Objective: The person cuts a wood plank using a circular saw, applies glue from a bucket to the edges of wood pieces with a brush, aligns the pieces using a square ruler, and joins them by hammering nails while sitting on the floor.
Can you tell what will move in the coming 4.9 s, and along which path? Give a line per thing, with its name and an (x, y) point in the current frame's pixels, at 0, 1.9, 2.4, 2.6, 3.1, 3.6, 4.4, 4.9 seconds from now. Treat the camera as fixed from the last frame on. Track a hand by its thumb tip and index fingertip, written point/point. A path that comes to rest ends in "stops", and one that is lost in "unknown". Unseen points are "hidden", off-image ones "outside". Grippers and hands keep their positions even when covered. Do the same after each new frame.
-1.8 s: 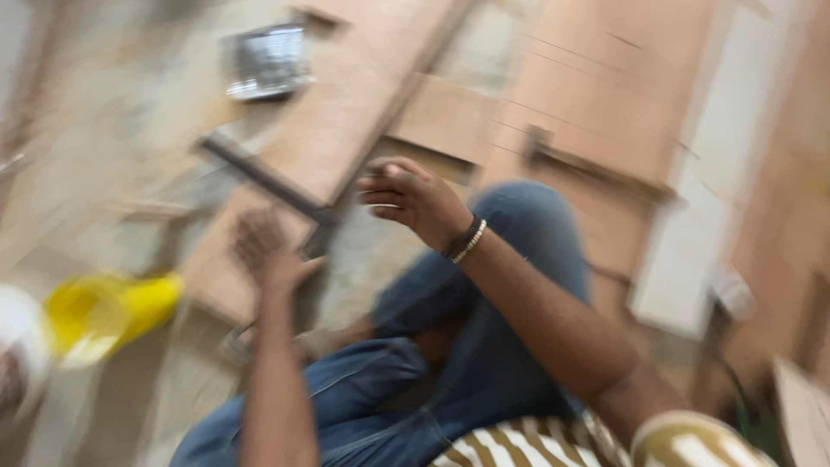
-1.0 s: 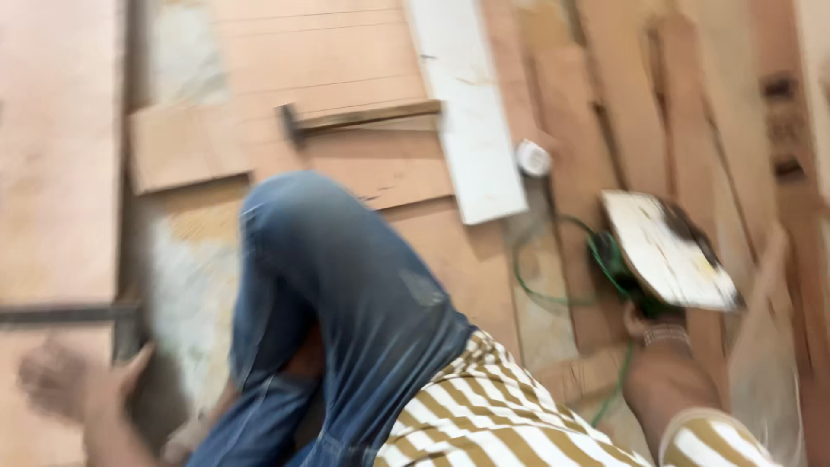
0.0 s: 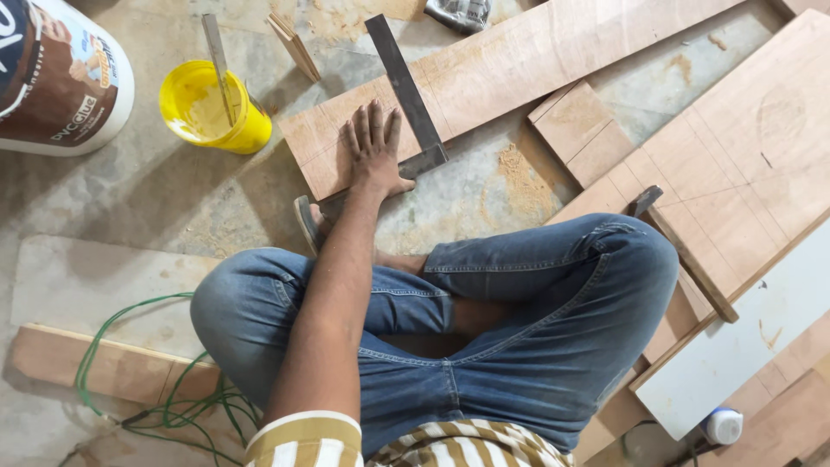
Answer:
green circular saw: hidden (531, 126) (548, 96) stops
left hand: (412, 190)/(395, 110) (422, 162)/(402, 88) unknown
right hand: (775, 236)/(767, 233) (583, 94)/(551, 104) (607, 66)/(578, 83) (600, 64)/(575, 81) (610, 69)/(586, 87) (614, 61)/(591, 83) (618, 64)/(596, 93) (615, 62)/(594, 90)

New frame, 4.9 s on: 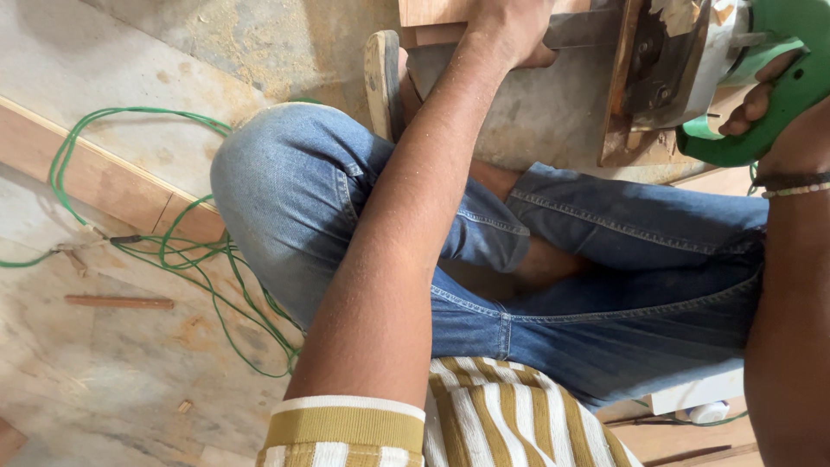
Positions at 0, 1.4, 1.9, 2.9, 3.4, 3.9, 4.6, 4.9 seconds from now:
green circular saw: (711, 71) (732, 70) (725, 62) (739, 15) (720, 2) outside outside (810, 300)
metal try square: (584, 27) (584, 27) (584, 27) (584, 27) (584, 27) (584, 27) (584, 27) outside
right hand: (825, 73)/(772, 95) outside/(770, 106) outside/(770, 98) outside/(804, 21) outside outside outside (782, 344)/(800, 329)

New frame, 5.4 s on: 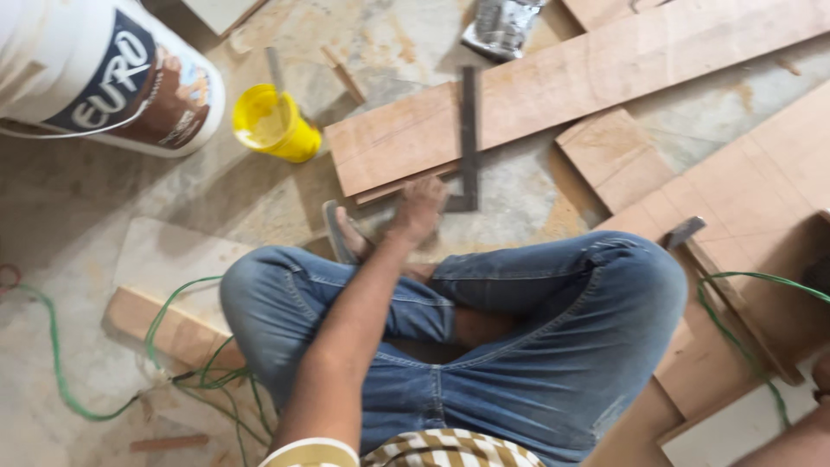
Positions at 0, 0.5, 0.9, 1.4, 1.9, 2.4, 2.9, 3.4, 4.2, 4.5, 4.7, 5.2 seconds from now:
metal try square: (469, 153) (494, 211) (494, 211) (494, 211) (494, 211) (494, 211) (494, 211) (494, 211) (522, 196) (581, 163) (644, 142) (647, 101)
long plywood plank: (655, 54) (655, 54) (655, 54) (655, 54) (655, 54) (655, 54) (655, 54) (655, 54) (655, 54) (655, 54) (639, 41) (514, 41)
short plywood piece: (405, 140) (405, 140) (388, 129) (399, 121) (402, 124) (400, 119) (402, 118) (397, 117) (415, 122) stops
left hand: (436, 210)/(446, 193) (407, 170)/(365, 133) (335, 167)/(315, 146) (376, 186)/(326, 145) (362, 180)/(341, 164) (350, 173)/(339, 162) (358, 154)/(339, 162) (347, 153)/(342, 159) (419, 149)/(408, 138) (504, 132)/(490, 117) (520, 125)/(524, 78) (604, 162)/(600, 138)

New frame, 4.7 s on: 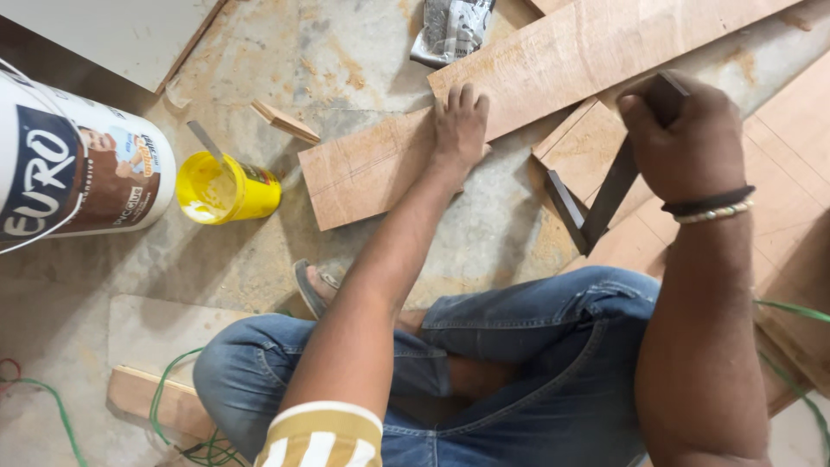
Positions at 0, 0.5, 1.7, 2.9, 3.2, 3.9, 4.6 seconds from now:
metal try square: (612, 188) (614, 133) (485, 95) (477, 102) (478, 103) (483, 91) (484, 97)
long plywood plank: (597, 45) (449, 58) stops
short plywood piece: (370, 169) (370, 169) (389, 153) (396, 154) (398, 146) stops
left hand: (490, 146)/(484, 96) (578, 199)/(572, 162) (403, 146)/(382, 119) (348, 179)/(340, 178) (369, 192)/(323, 160) (458, 197)/(433, 132) (456, 192)/(431, 133)
right hand: (625, 95)/(627, 102) (611, 88)/(636, 95) (504, 125)/(503, 126) (496, 130)/(499, 130) (502, 123)/(501, 125) (507, 121)/(505, 124) (503, 126)/(507, 128)

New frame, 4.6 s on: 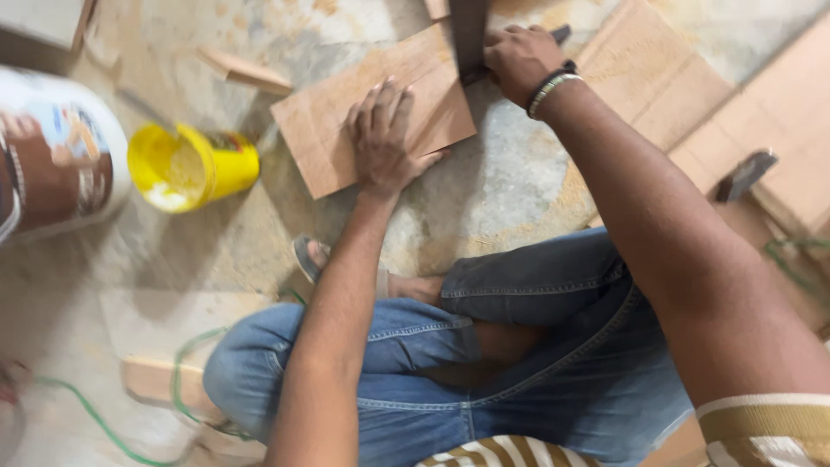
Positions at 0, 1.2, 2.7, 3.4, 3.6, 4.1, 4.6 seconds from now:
metal try square: (469, 39) (491, 28) (700, 43) (653, 38) stops
short plywood piece: (373, 112) (397, 93) (379, 148) (376, 111) (381, 85) outside outside
yellow glue tub: (191, 167) (191, 167) (191, 167) (191, 167) (191, 167) (191, 167) (155, 188)
left hand: (447, 158)/(408, 92) (435, 92)/(428, 56) (284, 205)/(269, 207) (367, 158)/(356, 147) (333, 148)/(324, 117) (289, 175)/(253, 211) (208, 169)/(169, 196)
right hand: (493, 68)/(498, 70) (563, 14)/(560, 0) (653, 40)/(717, 24) (469, 65)/(478, 34) (489, 28)/(494, 23) outside outside

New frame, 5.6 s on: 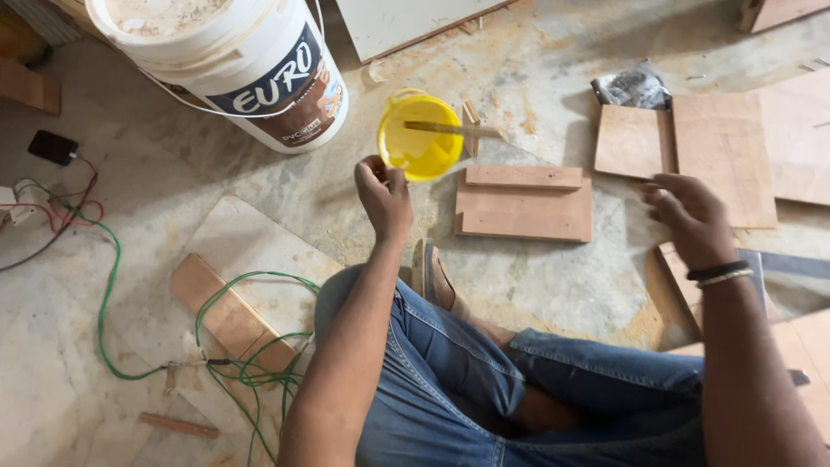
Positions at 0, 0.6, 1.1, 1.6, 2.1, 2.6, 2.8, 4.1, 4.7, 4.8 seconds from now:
yellow glue tub: (420, 136) (536, 240) (506, 233) (488, 208) (483, 209) (464, 202) (471, 201) (455, 186) (455, 180) (452, 178)
flat glue spreader stick: (454, 130) (563, 271) (554, 278) (545, 221) (521, 245) (514, 233) (512, 234) (531, 211) (595, 183) (595, 173)
left hand: (393, 168)/(385, 166) (504, 236)/(497, 224) (465, 184)/(509, 191) (432, 177)/(479, 165) (426, 175)/(475, 161) (403, 179)/(452, 157) (408, 177)/(453, 156) (389, 185)/(430, 152) (387, 189)/(421, 157) (385, 188)/(418, 155)
right hand: (662, 198)/(657, 184) (572, 240)/(563, 216) (555, 259)/(549, 221) (587, 251)/(571, 233) (555, 269)/(534, 250) (541, 261)/(533, 253) (546, 263)/(548, 255) (562, 254)/(543, 254) (623, 217)/(587, 232) (632, 213)/(589, 231)

